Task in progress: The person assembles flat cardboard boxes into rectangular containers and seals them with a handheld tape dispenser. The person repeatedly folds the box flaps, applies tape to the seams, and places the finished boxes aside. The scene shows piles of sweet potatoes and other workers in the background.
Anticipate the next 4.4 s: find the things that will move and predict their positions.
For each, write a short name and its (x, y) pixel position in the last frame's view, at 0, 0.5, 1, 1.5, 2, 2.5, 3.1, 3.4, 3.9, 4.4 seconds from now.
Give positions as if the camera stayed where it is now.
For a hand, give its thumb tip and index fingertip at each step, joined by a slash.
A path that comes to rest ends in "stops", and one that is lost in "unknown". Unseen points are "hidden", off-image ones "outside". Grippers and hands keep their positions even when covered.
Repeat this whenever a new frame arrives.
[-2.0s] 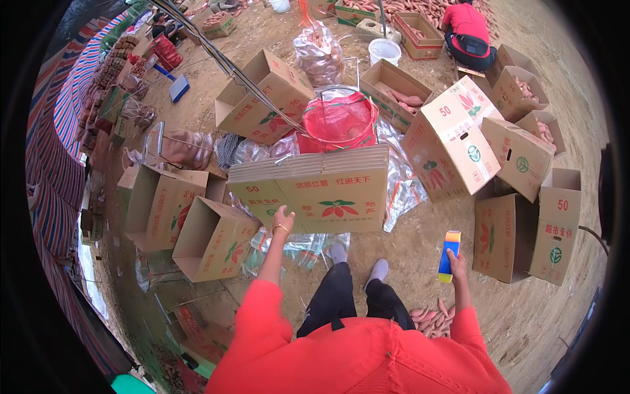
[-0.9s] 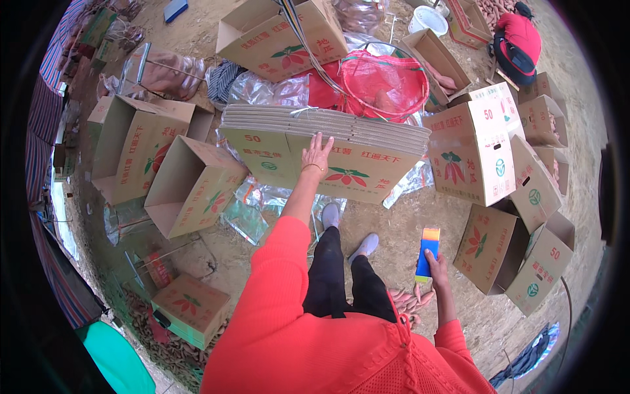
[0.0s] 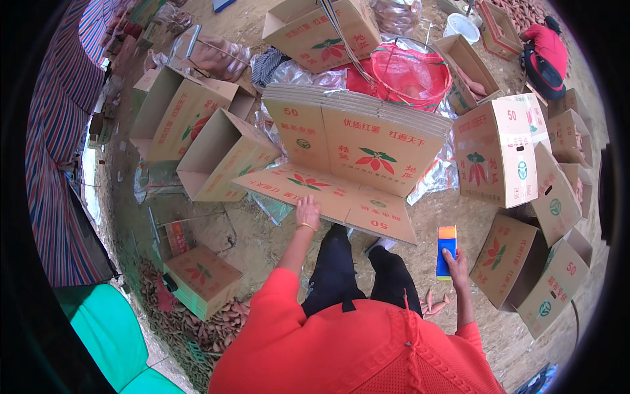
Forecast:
blue and orange tape dispenser: (446, 252) (405, 232) (307, 200) (289, 199) (298, 206) (303, 211) (305, 217) (307, 215) (350, 225) (416, 250)
printed brown cardboard box: (330, 200) (324, 212) (316, 216) (316, 216) (316, 216) (316, 216) (317, 217) (312, 212) (321, 217) (332, 229)
left hand: (315, 212)/(317, 205) (310, 241)/(312, 227) (286, 187)/(295, 186) (279, 190)/(280, 192) (250, 199)/(250, 201) (255, 209)/(255, 211) (268, 211)/(274, 216) (262, 195)/(268, 208) (264, 203)/(255, 206) (254, 201)/(245, 204)
right hand: (445, 250)/(448, 252) (400, 231)/(408, 228) (305, 209)/(318, 200) (284, 196)/(297, 201) (291, 201)/(303, 210) (294, 206)/(311, 213) (295, 213)/(313, 217) (296, 211)/(314, 217) (342, 221)/(356, 228) (413, 247)/(416, 255)

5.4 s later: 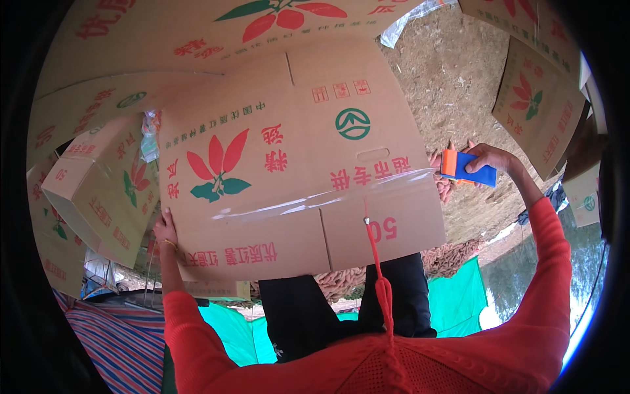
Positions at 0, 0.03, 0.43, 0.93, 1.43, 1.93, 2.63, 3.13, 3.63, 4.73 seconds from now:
blue and orange tape dispenser: (467, 167) (466, 167) (454, 172) (440, 177) (517, 170) hidden hidden (351, 295) (357, 277) (392, 246)
printed brown cardboard box: (293, 163) (293, 162) (304, 162) (339, 167) (516, 324) outside (224, 373) (242, 133) (282, 98) (313, 77)
left hand: (166, 208)/(166, 214) (166, 208)/(166, 214) (216, 217)/(200, 191) (311, 261)/(321, 235) (330, 314)/(336, 309) unknown
right hand: (469, 171)/(460, 164) (468, 172)/(460, 165) (450, 173)/(443, 169) (440, 169)/(430, 170) (550, 154)/(527, 140) unknown

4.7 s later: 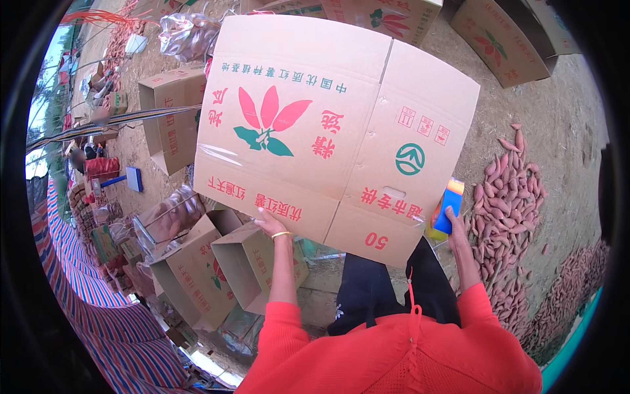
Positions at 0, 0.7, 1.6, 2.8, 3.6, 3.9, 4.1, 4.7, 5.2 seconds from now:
blue and orange tape dispenser: (447, 210) (444, 184) (457, 177) (463, 169) (463, 151) (462, 137) (459, 134) (451, 149) (455, 161)
printed brown cardboard box: (333, 138) (310, 132) (327, 136) (313, 125) (319, 127) (320, 134) (317, 132) (318, 138) (318, 147)
left hand: (259, 207)/(263, 212) (259, 221)/(260, 224) (242, 157)/(219, 158) (411, 220)/(400, 207) (427, 239)/(412, 219) (429, 238)/(414, 225) (426, 231)/(413, 222) (330, 55)/(320, 31) (317, 57)/(307, 41)
right hand: (452, 204)/(442, 209) (441, 186)/(441, 181) (450, 177)/(454, 170) (452, 178)/(456, 166) (449, 153)/(450, 147) (446, 137)/(444, 128) (443, 136)/(444, 127) (438, 156)/(438, 145) (440, 170)/(438, 157)

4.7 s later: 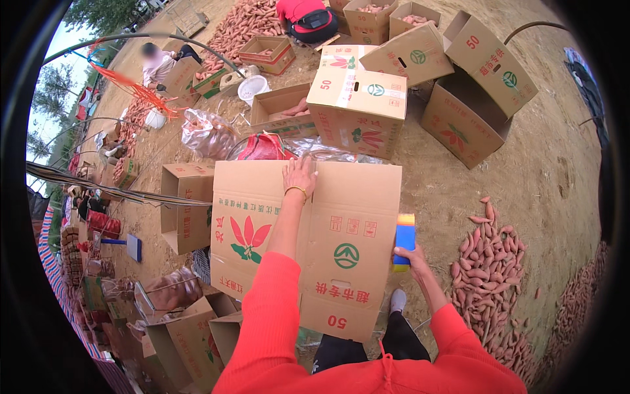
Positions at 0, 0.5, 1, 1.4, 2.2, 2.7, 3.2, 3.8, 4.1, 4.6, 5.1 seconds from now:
blue and orange tape dispenser: (404, 242) (405, 250) (410, 267) (454, 268) (407, 240) (393, 118) (390, 94) (391, 99) stops
printed brown cardboard box: (305, 241) (305, 248) (304, 257) (312, 276) (303, 320) (314, 285) (354, 254) (368, 289) (353, 315) (338, 332) (378, 321)
left hand: (316, 178)/(309, 158) (307, 178)/(300, 163) (298, 178)/(282, 182) (252, 219)/(244, 228) (289, 320)/(284, 328) (287, 302)/(285, 312) (334, 271)/(331, 286) (390, 269)/(379, 283) (403, 309)/(393, 322) (392, 339)/(384, 342) (314, 365)/(301, 369)
right hand: (396, 249)/(399, 240) (397, 259)/(398, 250) (404, 276)/(404, 266) (446, 278)/(445, 266) (402, 252)/(405, 238) (395, 134)/(399, 118) (381, 111)/(379, 90) (400, 281)/(370, 273) (382, 265)/(373, 260) (336, 285)/(333, 278) (391, 284)/(386, 281)

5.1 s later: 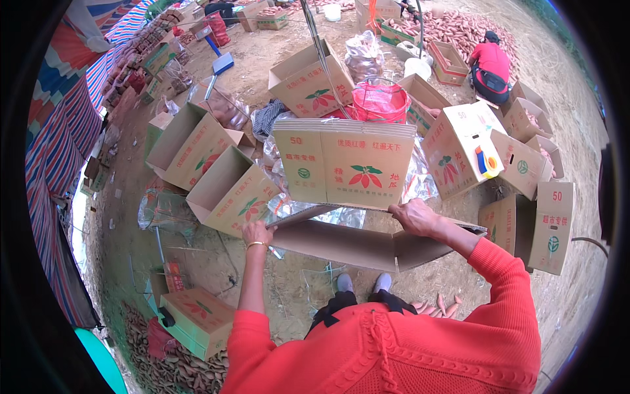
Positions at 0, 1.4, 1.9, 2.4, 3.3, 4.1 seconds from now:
printed brown cardboard box: (359, 238) (358, 250) (356, 255) (354, 260) stops
left hand: (276, 230)/(264, 223) (333, 265)/(324, 243) (321, 258)/(318, 237) (322, 268)/(321, 244) (312, 303)/(324, 287) (313, 293)/(314, 282)
right hand: (401, 215)/(400, 211) (352, 217)/(350, 213) (401, 259)/(413, 243) (378, 260)/(384, 240) (370, 252)/(383, 235) (324, 260)/(333, 258)

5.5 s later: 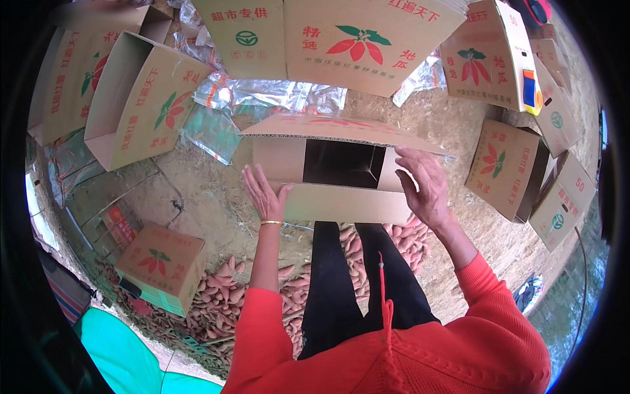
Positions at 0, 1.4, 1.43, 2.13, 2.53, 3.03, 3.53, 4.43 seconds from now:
blue and orange tape dispenser: (532, 92) (532, 92) (532, 92) (532, 92) (532, 92) (532, 92) (526, 88) (395, 163)
printed brown cardboard box: (340, 169) (345, 173) (345, 172) (340, 170) (341, 170) (342, 164) (324, 169) (336, 171)
left hand: (292, 183)/(254, 165) (297, 184)/(255, 171) (296, 182)/(254, 169) (292, 171)/(253, 160) (299, 177)/(255, 162) (312, 186)/(272, 162) (300, 192)/(260, 168) (329, 181)/(282, 159)
right hand: (399, 172)/(403, 154) (356, 196)/(356, 170) (356, 195)/(356, 169) (367, 198)/(360, 171) (366, 197)/(359, 171) (367, 195)/(362, 170) (521, 96)/(534, 101) (399, 185)/(394, 168)

